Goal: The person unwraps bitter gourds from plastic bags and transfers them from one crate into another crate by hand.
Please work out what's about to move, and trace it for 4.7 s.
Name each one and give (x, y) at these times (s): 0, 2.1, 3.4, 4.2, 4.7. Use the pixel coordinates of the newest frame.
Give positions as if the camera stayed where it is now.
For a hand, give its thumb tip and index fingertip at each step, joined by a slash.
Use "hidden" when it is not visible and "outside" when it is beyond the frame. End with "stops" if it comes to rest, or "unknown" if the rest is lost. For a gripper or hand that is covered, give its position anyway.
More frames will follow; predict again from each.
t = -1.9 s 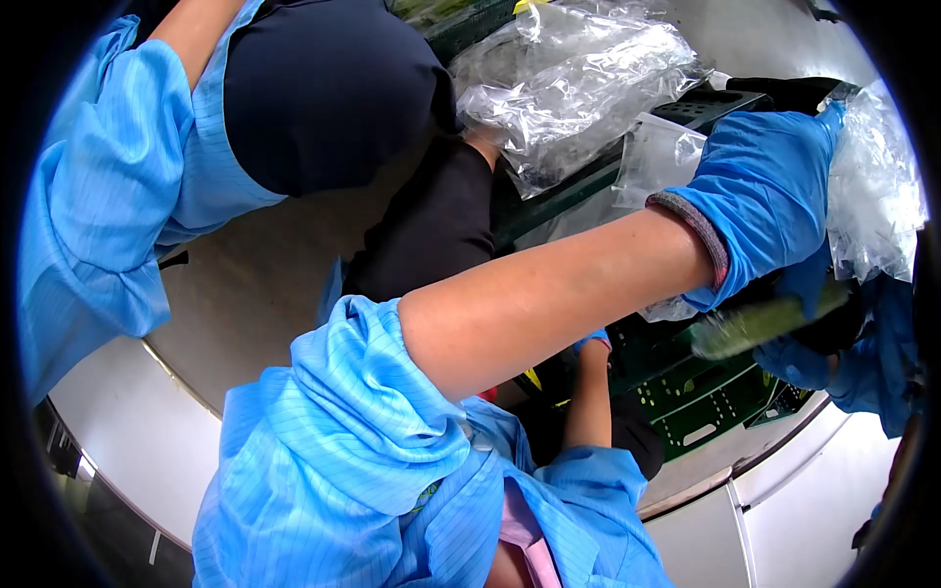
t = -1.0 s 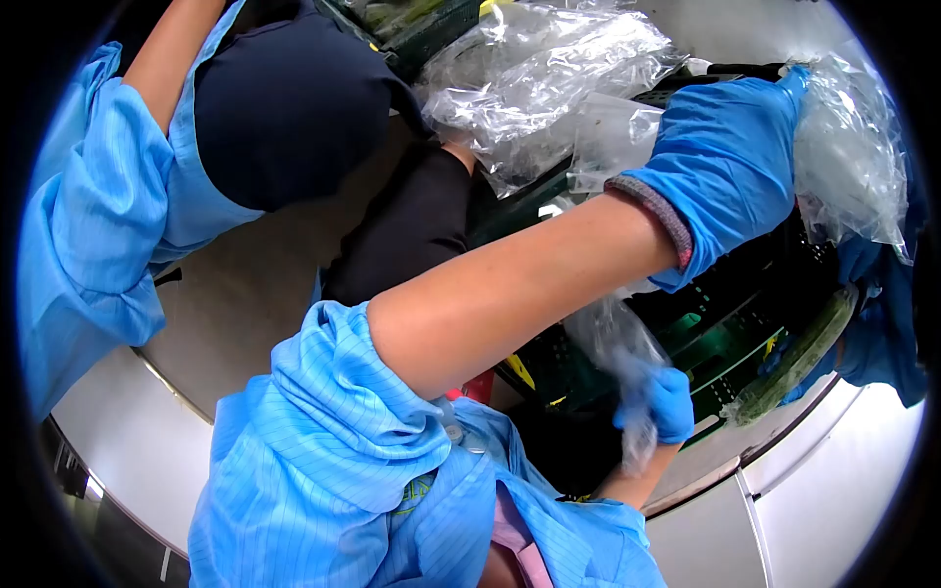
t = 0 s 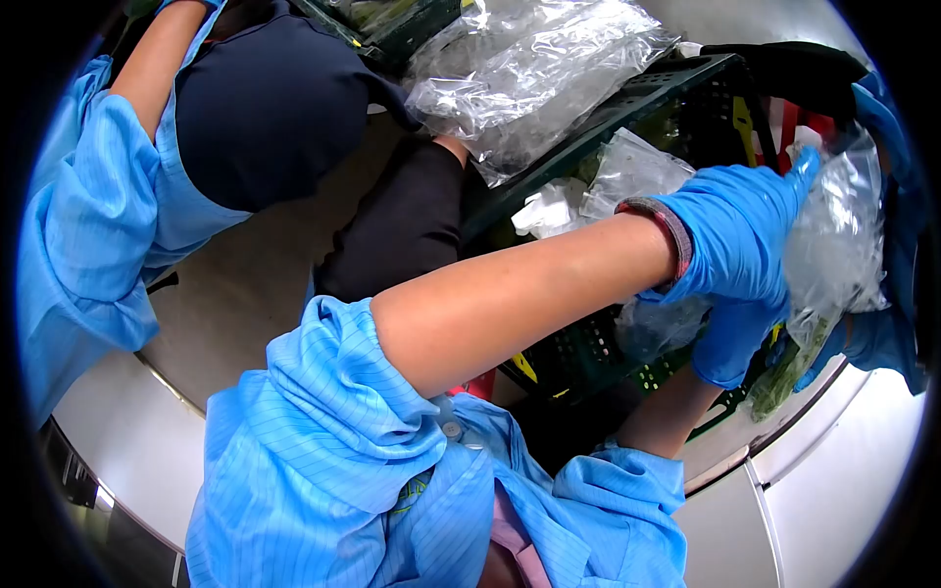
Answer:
bunch of clear plastic bags: (835, 228) (862, 115) (745, 326) (606, 55) (546, 46)
clear plastic bag: (659, 323) (669, 285) (595, 373) hidden hidden
clear plastic bag: hidden (766, 285) (632, 361) hidden hidden
left hand: (807, 173)/(809, 145) outside (731, 337)/(742, 295) outside (560, 75)/(561, 19)
right hand: (727, 258)/(743, 243) (782, 350)/(791, 334) (628, 362)/(623, 352) (669, 355)/(662, 340) (665, 353)/(662, 337)

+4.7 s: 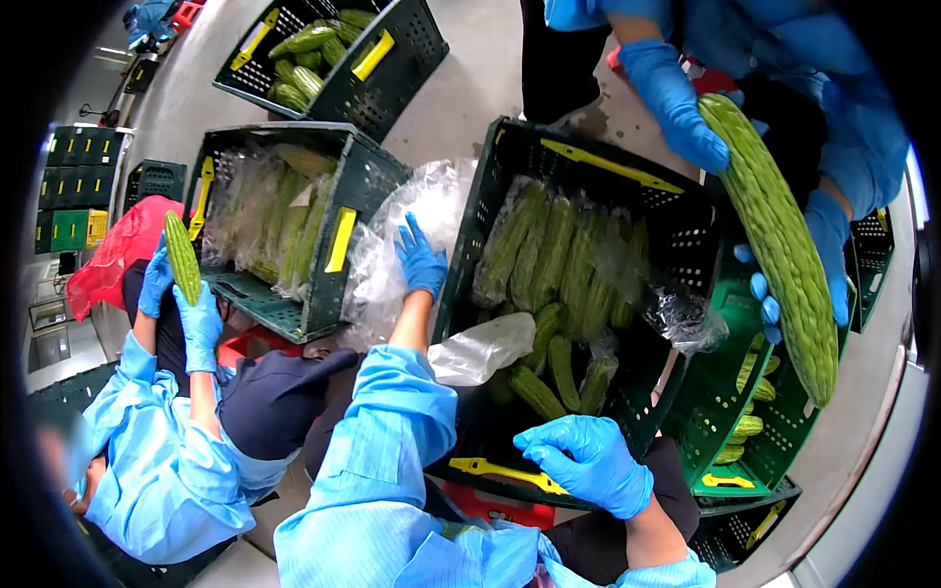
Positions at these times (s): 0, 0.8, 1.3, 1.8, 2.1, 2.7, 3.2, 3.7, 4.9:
bunch of clear plastic bags: (412, 243) (394, 271) stops
clear plastic bag: (601, 357) (601, 357) (601, 357) (603, 376) (604, 388) (606, 417) (668, 421) (404, 216) hidden
clear plastic bag: (673, 309) (673, 309) (673, 309) (673, 309) (673, 309) (673, 309) (673, 309) (673, 309) (639, 303)
left hand: (444, 249)/(405, 214) (440, 234)/(410, 215) (545, 315)/(546, 282) (508, 324)/(504, 299) (490, 314)/(479, 306) (494, 321)/(494, 314) (585, 446)/(612, 367) (388, 284)/(335, 211) (437, 368)/(450, 344)
right hand: (533, 454)/(526, 442) (613, 402)/(619, 410) (632, 362)/(642, 351) (598, 337)/(614, 327) (604, 355)/(610, 355) (625, 433)/(630, 431) (750, 410)/(730, 375) (729, 403)/(670, 389) (672, 334)/(680, 336)

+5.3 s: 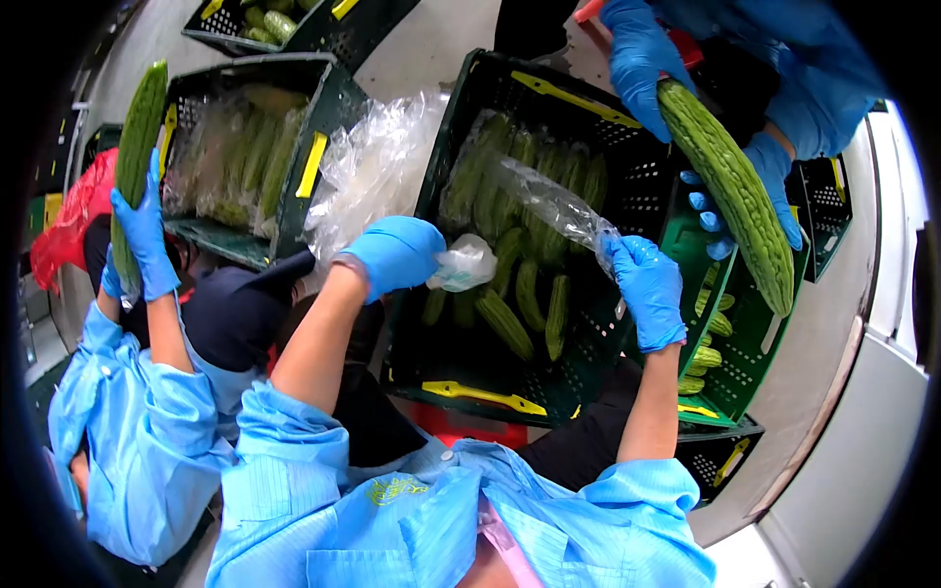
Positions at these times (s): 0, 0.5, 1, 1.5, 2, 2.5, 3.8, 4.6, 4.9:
clear plastic bag: (562, 209) (592, 251) (587, 259) (593, 282) (574, 282) (598, 201) hidden hidden hidden
white printed plastic bag: (463, 263) (387, 89) (473, 130) (457, 116) (457, 116) (457, 116) (457, 116) (439, 133) (449, 129)
left hand: (430, 264)/(431, 254) (337, 128)/(353, 94) (495, 178)/(510, 178) (602, 274)/(610, 265) (581, 368)/(574, 342) (564, 229)/(541, 191) (409, 227)/(394, 193) (484, 157)/(515, 114) (455, 119)/(470, 110)
right hand: (612, 242)/(618, 249) (619, 270)/(622, 279) (609, 277)/(610, 283) (607, 290)/(609, 291) (589, 297)/(595, 299) (556, 302)/(553, 294) (560, 285)/(567, 283) (575, 299)/(578, 304) (582, 289)/(585, 290)

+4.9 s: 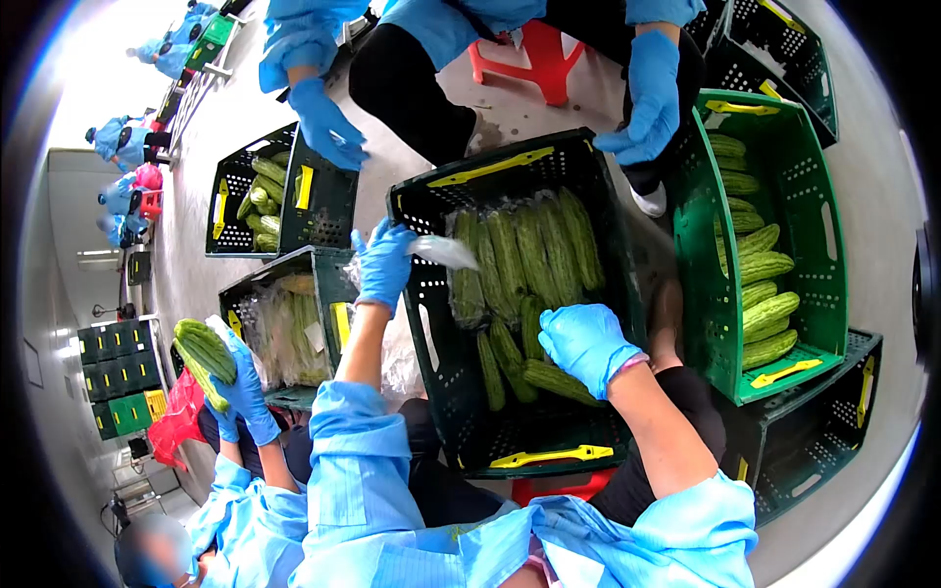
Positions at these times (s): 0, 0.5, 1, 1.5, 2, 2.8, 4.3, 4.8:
white printed plastic bag: (419, 253) (344, 306) (369, 326) stops
green bitter gourd: (559, 382) (559, 382) (559, 382) (559, 382) (578, 354) (620, 282) (609, 300) (622, 313)
left hand: (400, 252)/(408, 238) (350, 337)/(307, 307) (429, 318)/(394, 276) (375, 308)/(370, 277) (325, 316)/(340, 291) (476, 345)/(536, 341) (533, 348)/(535, 349) (500, 363)/(552, 352)
right hand: (548, 334)/(559, 332) (557, 327)/(565, 323) (553, 327)/(562, 321) (544, 384)/(553, 371) (538, 384)/(548, 356) (520, 266)/(501, 246) (527, 309)/(528, 270) (565, 274)/(550, 270)

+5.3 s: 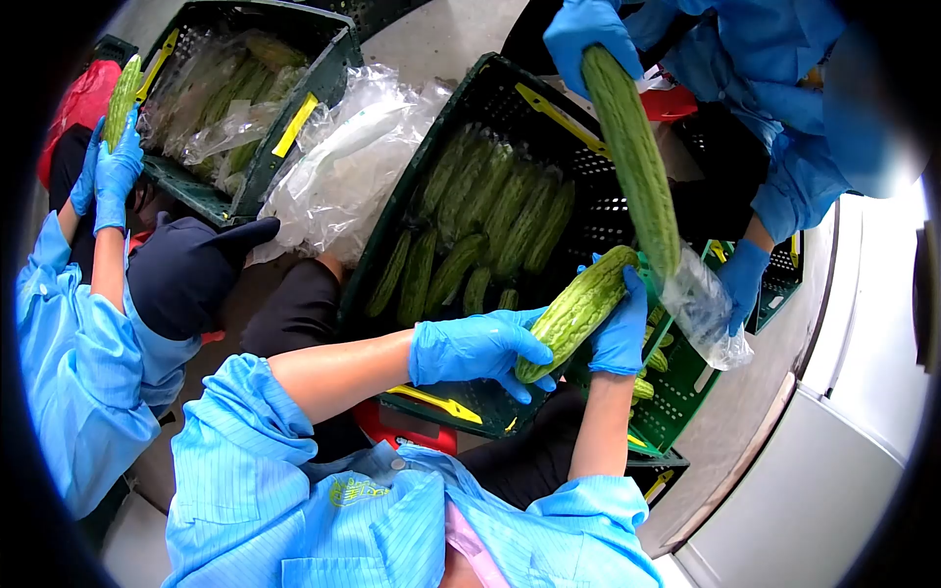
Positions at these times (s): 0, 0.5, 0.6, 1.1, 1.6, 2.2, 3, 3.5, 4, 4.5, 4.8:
green bitter gourd: (576, 312) (575, 310) (575, 308) (549, 311) (549, 313) (523, 327) (537, 297) (485, 122) hidden hidden hidden
pair of bitter gourds: (122, 106) (122, 106) (122, 106) (122, 106) (122, 106) (122, 106) (122, 106) (122, 106) (122, 106) (373, 340) (368, 356)
left hand: (551, 357)/(575, 332) (532, 367)/(560, 322) (538, 361)/(559, 314) (559, 348)/(558, 319) (559, 342)/(562, 317) (558, 305)/(551, 326) (533, 271)/(524, 258) (476, 358)/(475, 351) (384, 397)/(428, 340) (305, 449)/(351, 412) (282, 458)/(318, 397)
right hand: (630, 269)/(604, 255) (627, 284)/(620, 255) (625, 287)/(620, 253) (566, 306)/(571, 251) (585, 296)/(573, 249) (592, 280)/(612, 235) (567, 339)/(580, 308) (491, 174)/(495, 182) (291, 174)/(292, 180) (407, 257)/(410, 259) (416, 268)/(415, 268)

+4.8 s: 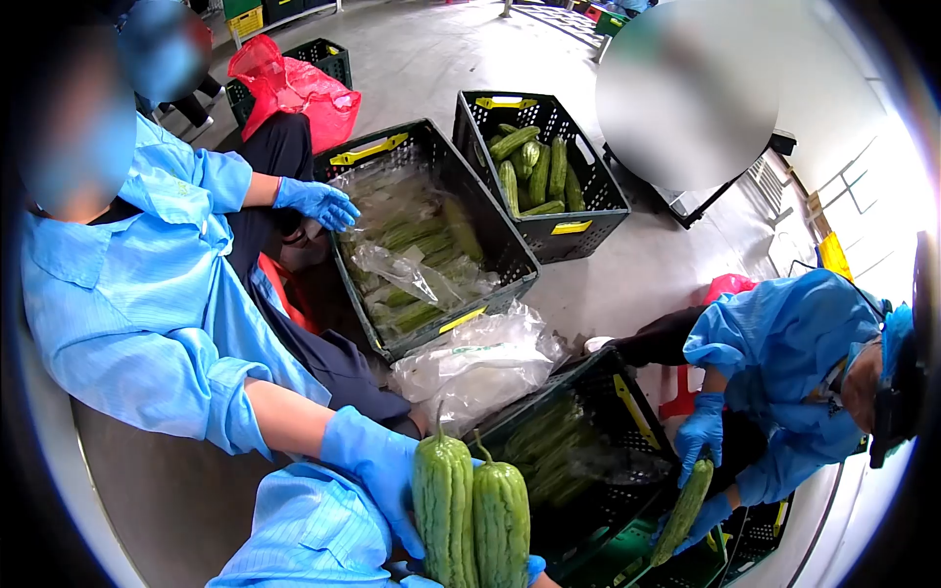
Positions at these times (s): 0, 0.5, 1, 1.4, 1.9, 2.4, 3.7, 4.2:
pair of bitter gourds: (470, 517) (459, 544) (571, 563) outside outside (638, 587) hidden hidden
left hand: (412, 552)/(480, 530) (471, 422)/(527, 394) (529, 566)/(549, 552) (496, 580)/(510, 569) (504, 571)/(516, 559) (504, 569)/(515, 557) (467, 578)/(463, 571) (478, 577)/(479, 569)
right hand: (512, 477)/(497, 473) (506, 536)/(479, 519) (598, 579)/(572, 535) outside outside outside/(643, 584) (510, 511)/(507, 493) (484, 458)/(484, 441)

